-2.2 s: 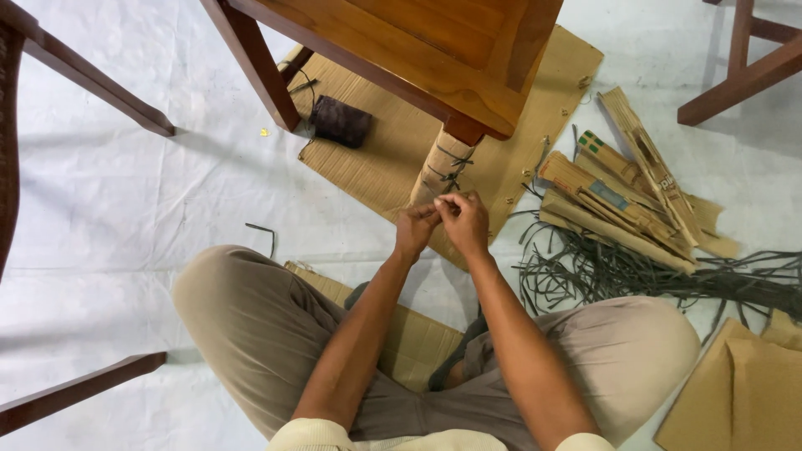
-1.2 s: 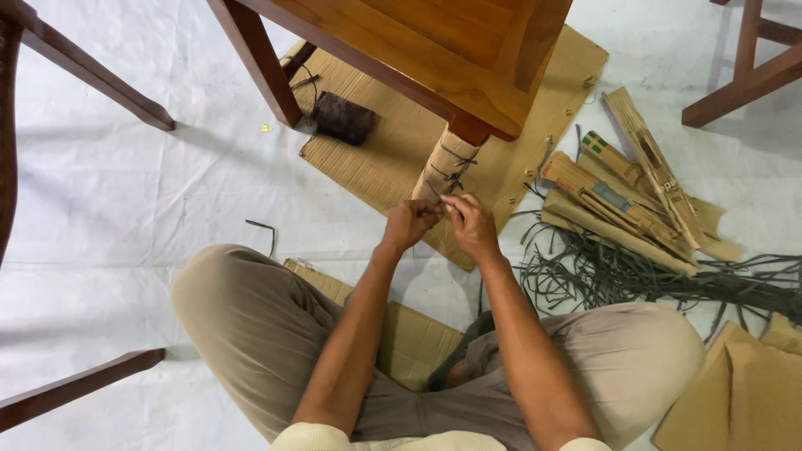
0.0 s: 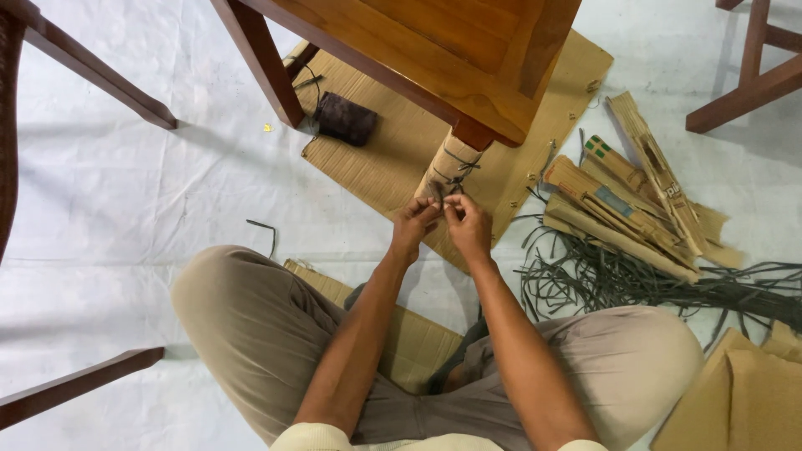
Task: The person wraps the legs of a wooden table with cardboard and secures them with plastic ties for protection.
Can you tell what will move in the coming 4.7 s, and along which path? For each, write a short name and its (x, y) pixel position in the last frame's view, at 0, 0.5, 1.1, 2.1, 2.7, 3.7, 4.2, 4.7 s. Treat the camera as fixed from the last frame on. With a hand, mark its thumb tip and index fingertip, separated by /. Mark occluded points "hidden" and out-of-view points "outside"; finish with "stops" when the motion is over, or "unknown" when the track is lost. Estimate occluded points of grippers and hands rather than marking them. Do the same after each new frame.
right hand: (445, 204)/(447, 201) (447, 213)/(446, 203) (461, 191)/(468, 190) (442, 204)/(442, 195) (444, 202)/(439, 202) (443, 206)/(443, 197) stops

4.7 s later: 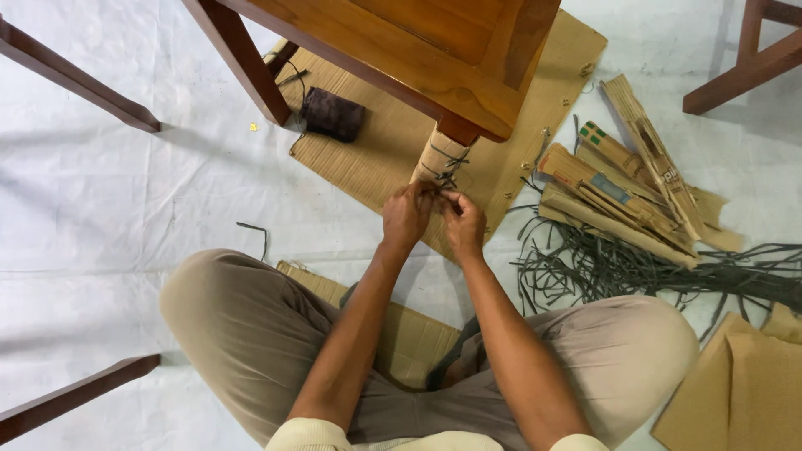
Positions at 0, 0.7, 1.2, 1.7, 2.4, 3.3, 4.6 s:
dark plastic tie: hidden hidden hidden hidden (547, 257) (468, 228) (446, 201)
left hand: (430, 193)/(430, 187) (439, 193)/(435, 193) (438, 187)/(432, 192) (485, 240)/(479, 235) (493, 245)/(488, 243) (467, 217)/(463, 221) (413, 157)/(422, 172)
right hand: (441, 199)/(441, 192) (440, 209)/(444, 210) (444, 223)/(441, 221) (513, 251)/(521, 250) (538, 265)/(548, 257) (478, 244)/(483, 243) (452, 179)/(448, 174)

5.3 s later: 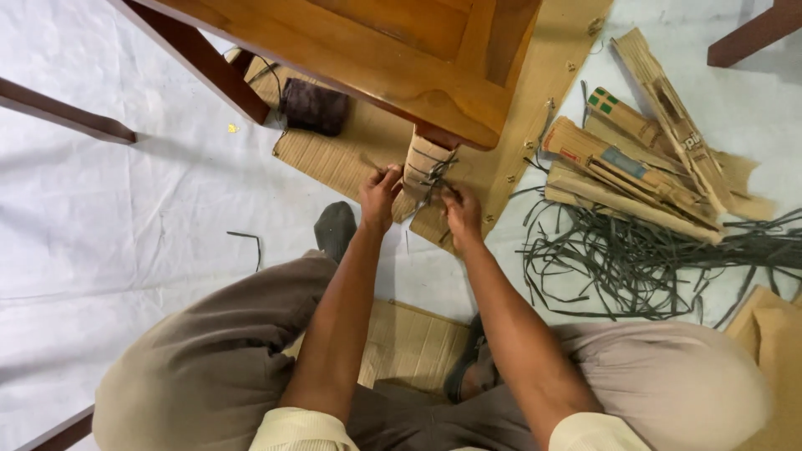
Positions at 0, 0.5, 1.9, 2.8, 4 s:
dark plastic tie: (435, 194) (416, 201) (411, 193) (415, 187) (412, 185)
left hand: (394, 167)/(398, 166) (394, 197)/(394, 201) (416, 210)/(420, 209) (394, 182)/(410, 186) (408, 196)/(406, 197)
right hand: (444, 189)/(441, 185) (435, 205)/(432, 205) (410, 195)/(414, 189) (422, 191)/(421, 186) (423, 188)/(426, 183)

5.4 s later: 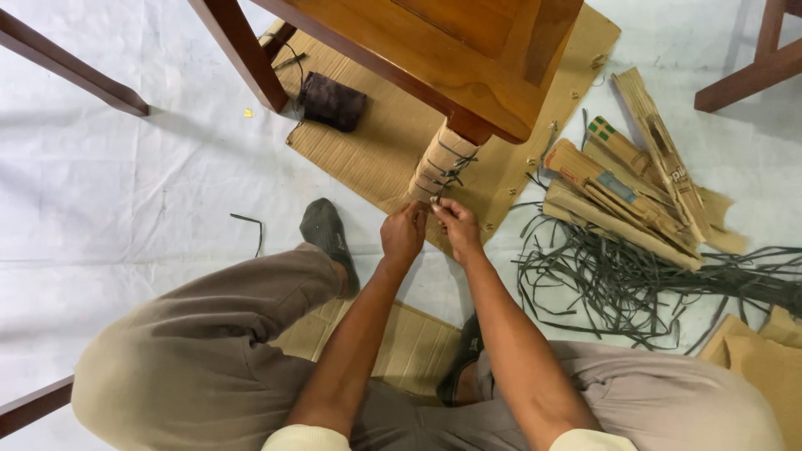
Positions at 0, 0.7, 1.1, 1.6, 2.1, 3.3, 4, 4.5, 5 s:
dark plastic tie: (429, 199) (434, 202) (437, 201) (435, 202) (436, 205) (439, 207) (437, 207) (442, 179) (442, 179)
left hand: (424, 211)/(424, 209) (416, 197)/(422, 199) (431, 199)/(425, 199) (429, 203)/(427, 201) (430, 201)/(429, 198) (432, 206)/(428, 204) (422, 198)/(428, 201) (435, 217)/(438, 214) (461, 239)/(456, 238)
right hand: (435, 207)/(433, 203) (439, 206)/(439, 199) (439, 209)/(436, 203) (440, 205)/(441, 203) (437, 209)/(435, 204) (440, 212)/(441, 209) (449, 209)/(456, 208) (451, 240)/(456, 240) (517, 250)/(520, 251)

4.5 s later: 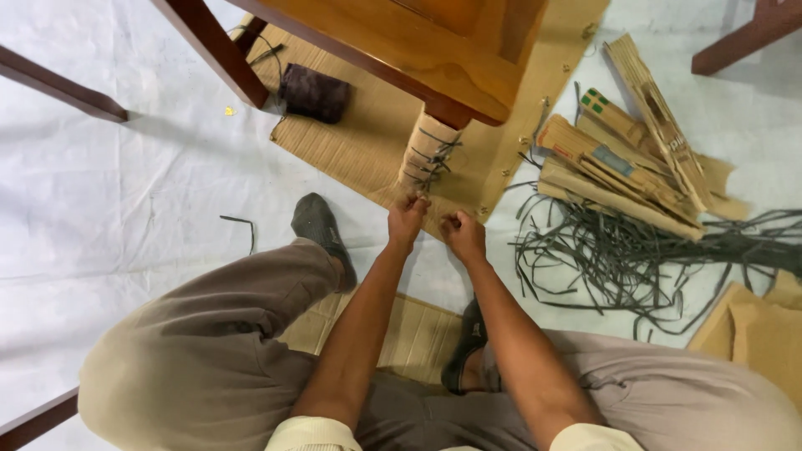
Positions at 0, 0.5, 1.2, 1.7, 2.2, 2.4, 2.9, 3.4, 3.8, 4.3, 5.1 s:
dark plastic tie: hidden hidden hidden (542, 229) (532, 227) (528, 216) (482, 218) (455, 216) (466, 204) (445, 178) (419, 191)
left hand: (423, 198)/(426, 196) (451, 219)/(447, 219) (457, 220)/(455, 219) (451, 219)/(448, 217) (446, 220)/(443, 218) (453, 220)/(450, 218) (452, 204)/(455, 211) (435, 214)/(433, 217) (396, 164)/(394, 162) (405, 155)/(419, 129) (401, 179)/(397, 178)
right hand: (440, 221)/(446, 220) (508, 227)/(511, 227) (523, 224)/(529, 214) (549, 233)/(553, 230) (517, 239)/(524, 231) (515, 223)/(517, 213) (450, 234)/(448, 235) (497, 170)/(487, 165) (487, 161)/(483, 158) (445, 170)/(441, 153) (434, 189)/(432, 189)

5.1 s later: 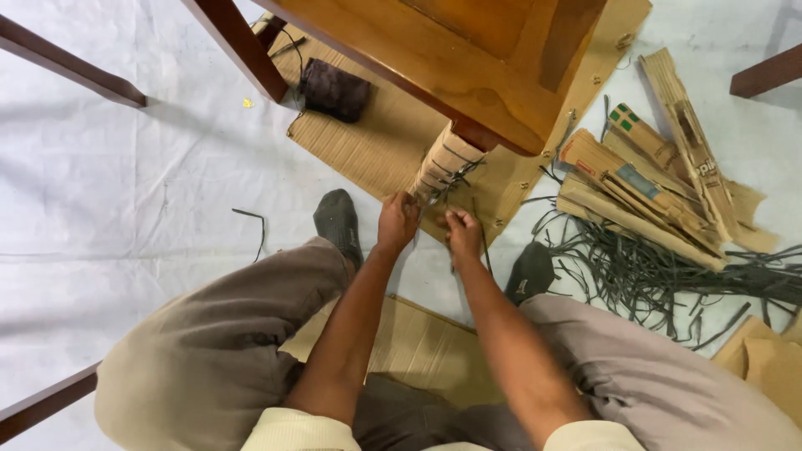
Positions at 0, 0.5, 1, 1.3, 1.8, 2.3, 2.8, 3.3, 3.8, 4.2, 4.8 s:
dark plastic tie: (434, 215) (425, 223) (431, 220) (430, 214) (431, 209) (432, 208) (428, 206) (431, 205) (433, 201) stops
left hand: (415, 204)/(411, 202) (426, 217)/(422, 221) (430, 220)/(426, 220) (433, 226)/(434, 222) (427, 211)/(421, 206) (427, 202)/(431, 208) (423, 212)/(426, 205) (424, 213)/(419, 215) (414, 195)/(407, 200) (416, 198)/(419, 196) (423, 205)/(426, 198)
right hand: (448, 212)/(447, 212) (427, 240)/(427, 236) (446, 218)/(446, 212) (431, 211)/(434, 204) (439, 216)/(435, 209) (436, 206)/(439, 204) (433, 209)/(433, 206) (438, 210)/(443, 207) (455, 192)/(459, 189) (447, 199)/(448, 196) (434, 201)/(432, 193)

